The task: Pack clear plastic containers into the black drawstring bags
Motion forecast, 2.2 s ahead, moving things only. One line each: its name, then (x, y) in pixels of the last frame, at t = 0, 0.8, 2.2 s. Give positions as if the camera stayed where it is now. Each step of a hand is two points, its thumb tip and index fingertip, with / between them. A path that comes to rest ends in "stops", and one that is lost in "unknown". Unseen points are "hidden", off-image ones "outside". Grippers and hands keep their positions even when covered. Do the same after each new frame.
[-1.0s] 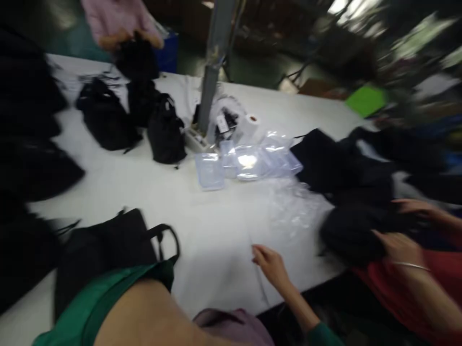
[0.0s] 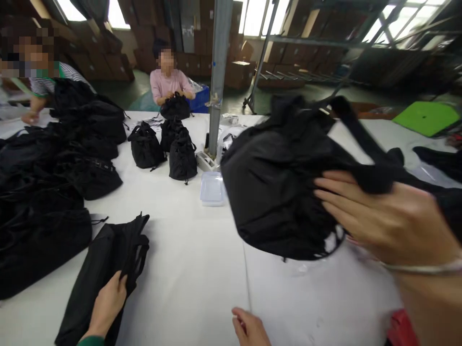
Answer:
black drawstring bag with handles: (103, 279) (173, 339) (164, 313)
left hand: (123, 276)/(123, 273) outside (160, 261)/(155, 271)
right hand: (242, 250)/(239, 252) (221, 304)/(221, 281) (216, 340)/outside

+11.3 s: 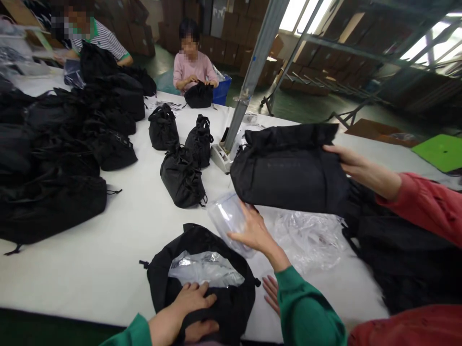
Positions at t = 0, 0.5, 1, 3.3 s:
black drawstring bag with handles: (202, 284) (198, 287) (193, 292) hidden
clear plastic lidded container: (232, 223) (198, 301) (195, 279) (194, 267)
right hand: (229, 233)/(238, 200) (207, 319)/(204, 251) (194, 316)/(188, 259) (196, 292)/(191, 250)

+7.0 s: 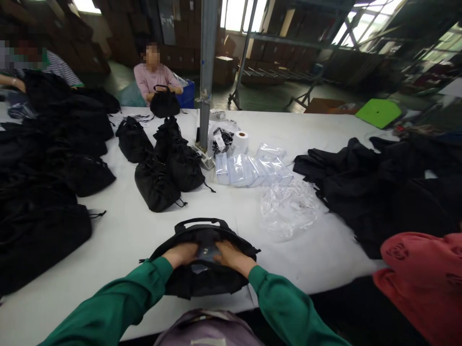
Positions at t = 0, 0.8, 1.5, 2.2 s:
black drawstring bag with handles: (205, 261) (196, 261) (196, 264) (194, 269)
clear plastic lidded container: (206, 254) (197, 249) hidden hidden
left hand: (204, 258)/(203, 253) (211, 306)/(206, 321) (202, 279)/(204, 303) unknown
right hand: (215, 258)/(212, 243) (202, 232)/(199, 222) (201, 246)/(197, 247) (208, 266)/(206, 272)

